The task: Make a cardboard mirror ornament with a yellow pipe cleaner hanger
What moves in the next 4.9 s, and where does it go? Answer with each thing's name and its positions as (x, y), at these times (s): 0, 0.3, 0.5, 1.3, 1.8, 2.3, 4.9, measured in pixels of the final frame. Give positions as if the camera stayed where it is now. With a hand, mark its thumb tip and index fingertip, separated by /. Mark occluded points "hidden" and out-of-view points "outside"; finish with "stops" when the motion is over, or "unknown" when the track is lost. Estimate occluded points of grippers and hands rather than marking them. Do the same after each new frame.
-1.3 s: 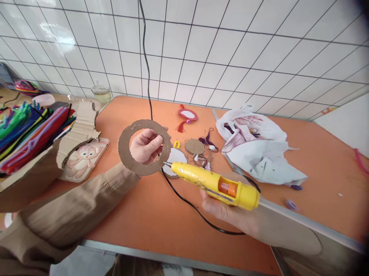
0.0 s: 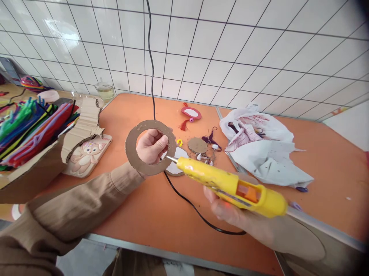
yellow hot glue gun: (218, 192) (218, 194) (212, 193) (209, 189) (208, 190) hidden (209, 197)
left hand: (176, 136)/(165, 139) (174, 132)/(167, 135) (174, 131)/(166, 133) (173, 131)/(165, 132) (174, 132)/(166, 132) (174, 133)/(165, 132) (171, 131)/(168, 130)

